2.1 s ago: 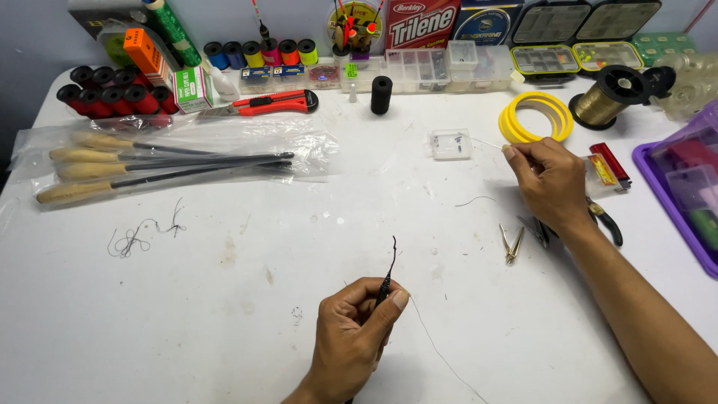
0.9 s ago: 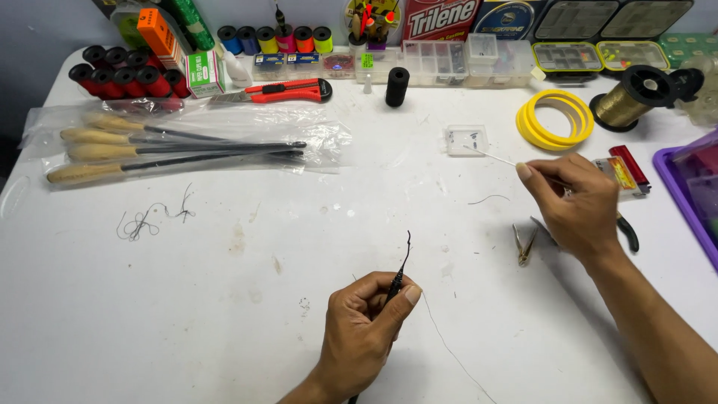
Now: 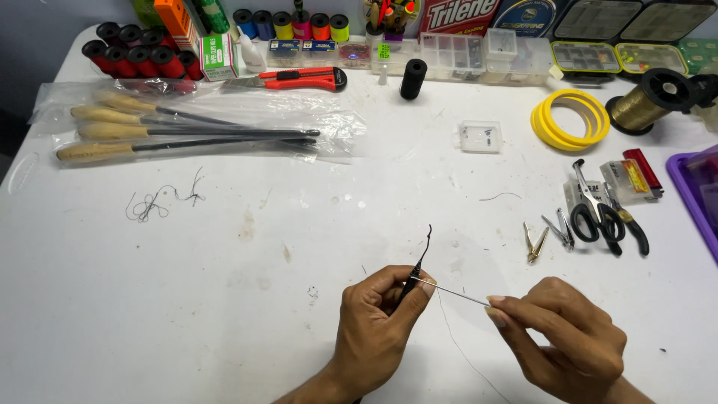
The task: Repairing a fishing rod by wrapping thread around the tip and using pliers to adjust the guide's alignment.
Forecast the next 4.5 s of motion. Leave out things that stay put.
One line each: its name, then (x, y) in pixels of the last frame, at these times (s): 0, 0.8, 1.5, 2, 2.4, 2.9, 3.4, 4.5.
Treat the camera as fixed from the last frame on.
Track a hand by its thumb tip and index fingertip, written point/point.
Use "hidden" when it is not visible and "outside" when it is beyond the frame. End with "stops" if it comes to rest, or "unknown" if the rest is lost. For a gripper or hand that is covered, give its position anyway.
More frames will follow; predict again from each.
thin metal needle: (460, 295) (479, 292) (513, 140) (524, 150) (477, 308) (462, 304) (460, 300) (562, 106)
long piece of black thread: (460, 350) (475, 336) (487, 326) (479, 332) (481, 346) (471, 345) stops
right hand: (494, 303)/(502, 298) (519, 304)/(531, 297) (529, 143)/(533, 146) (545, 157)/(550, 161) (507, 317)/(524, 315) (497, 312)/(509, 309) (497, 305)/(507, 305) (573, 116)/(580, 117)

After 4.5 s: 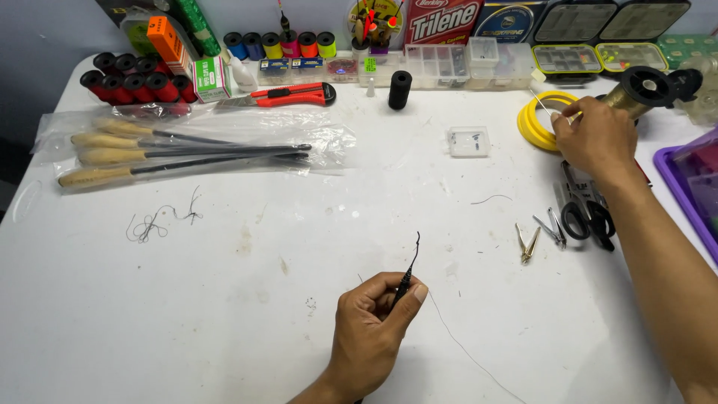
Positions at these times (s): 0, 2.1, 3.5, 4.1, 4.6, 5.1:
black fishing rod with wooden handle: (386, 327) (394, 335) (385, 348) (386, 350) (384, 354) (388, 359)
thin metal needle: (545, 109) (554, 126) stops
gold nail clipper: (526, 246) (526, 246) (520, 243) (508, 243) (474, 286) (459, 317)
long piece of black thread: (464, 351) (477, 362) (470, 380) (481, 372) (478, 378) (469, 372)
left hand: (422, 289)/(424, 298) (433, 300)/(433, 309) (423, 292)/(417, 275) (429, 301)/(421, 281) (432, 307)/(435, 309) (436, 317)/(442, 317)
right hand: (558, 117)/(565, 118) outside (516, 243)/(528, 249) (506, 242)/(518, 254) (482, 304)/(500, 251) (467, 346)/(500, 322)

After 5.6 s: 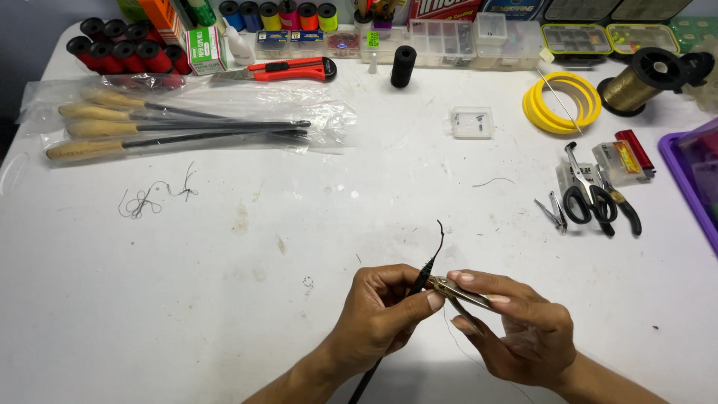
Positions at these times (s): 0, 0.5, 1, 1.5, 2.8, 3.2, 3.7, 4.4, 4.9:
black fishing rod with wooden handle: (389, 334) (391, 335) (391, 336) (391, 335) (370, 319) (366, 316) (371, 313) (395, 342) (396, 347)
gold nail clipper: (461, 296) (460, 297) (458, 297) (459, 295) (511, 232) stops
long piece of black thread: (464, 355) (466, 363) (473, 357) (473, 359) (470, 286) (569, 251) (476, 202) stops
left hand: (439, 296)/(443, 300) (440, 298)/(441, 306) (440, 298)/(438, 307) (441, 296)/(442, 303) (415, 266)/(418, 270) (404, 260)/(411, 260) (400, 263)/(386, 268) (453, 298)/(447, 296) (460, 307)/(454, 305)
right hand: (464, 326)/(501, 303) (465, 327)/(503, 309) (464, 324)/(499, 312) (464, 323)/(498, 307) (482, 293)/(476, 312) (551, 165)/(541, 182) (518, 134)/(515, 144) (477, 276)/(458, 252) (473, 284)/(460, 280)

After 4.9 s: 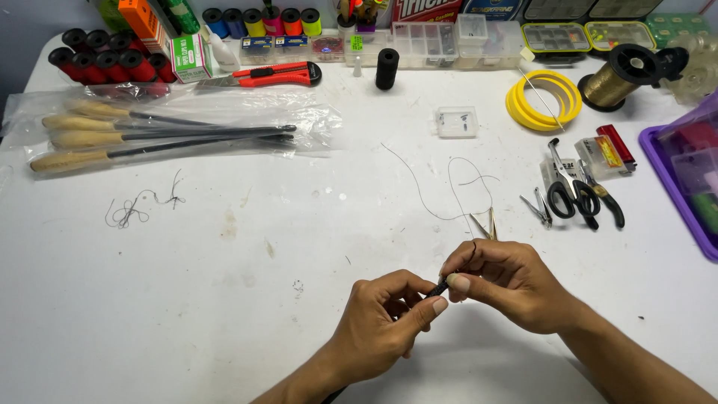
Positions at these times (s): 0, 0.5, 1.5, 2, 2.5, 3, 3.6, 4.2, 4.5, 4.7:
black fishing rod with wooden handle: (381, 347) (382, 347) (391, 338) (393, 339) (395, 339) (389, 334) (250, 322) (261, 302) (270, 302) (272, 303)
left hand: (443, 304)/(438, 302) (444, 304)/(440, 303) (434, 299)/(426, 300) (440, 300)/(434, 301) (443, 301)/(438, 296) (438, 297)/(435, 289) (385, 276)/(386, 273) (399, 280)/(396, 282) (408, 286)/(403, 291) (409, 287)/(405, 292)
right hand: (456, 281)/(443, 278) (468, 272)/(442, 261) (442, 286)/(428, 283) (446, 284)/(431, 283) (447, 283)/(429, 280) (484, 272)/(441, 245) (499, 227)/(461, 224) (449, 286)/(443, 257) (445, 288)/(440, 271) (442, 290)/(438, 275)

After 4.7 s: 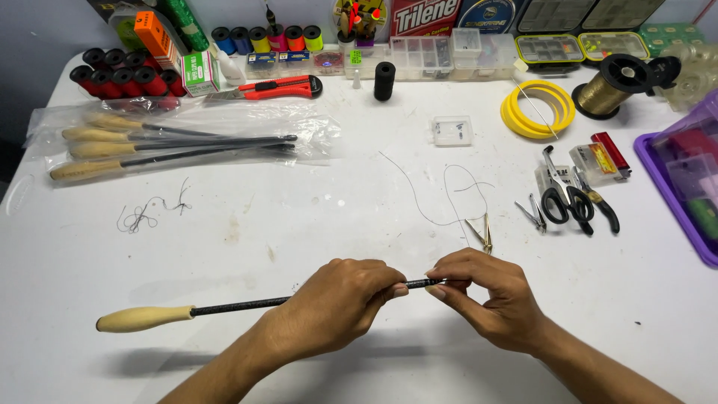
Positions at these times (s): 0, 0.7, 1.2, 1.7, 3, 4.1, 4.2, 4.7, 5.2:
black fishing rod with wooden handle: (270, 302) (263, 305) (208, 291) (138, 282) (184, 193) (182, 181) stops
left hand: (402, 288)/(398, 293) (396, 288)/(392, 295) (339, 253)/(336, 258) (248, 197)/(253, 193) (283, 194)/(290, 194) (279, 175)/(283, 167) (279, 176)/(283, 170) (279, 179)/(284, 172) (261, 153)/(262, 139)
right hand: (433, 290)/(429, 276) (437, 296)/(434, 264) (446, 282)/(437, 259) (433, 282)/(425, 266) (426, 285)/(417, 270) (421, 284)/(411, 270) stops

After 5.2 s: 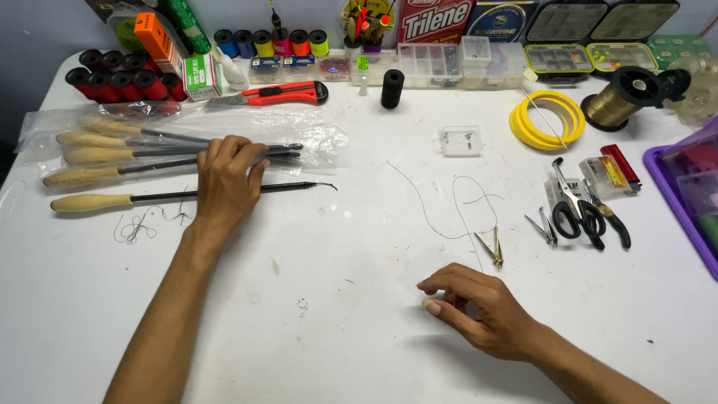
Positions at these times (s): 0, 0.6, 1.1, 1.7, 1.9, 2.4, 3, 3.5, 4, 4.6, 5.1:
wooden-handled rod in clear plastic sleeve: (184, 150) (182, 148) (174, 142) (161, 60) (196, 73) (298, 113) (350, 96) (400, 215) (363, 297) (351, 305) (339, 295)
left hand: (264, 163)/(266, 149) (249, 149)/(257, 142) (228, 144)/(255, 125) (188, 26)/(198, 16) unknown
right hand: (430, 305)/(420, 291) (430, 302)/(423, 289) (431, 302)/(422, 290) (434, 304)/(425, 291) (435, 305)/(426, 292) (437, 307)/(427, 294) (438, 308)/(427, 294) (582, 206)/(564, 158) (500, 284)/(491, 275) (494, 279)/(513, 307) (533, 242)/(523, 226)

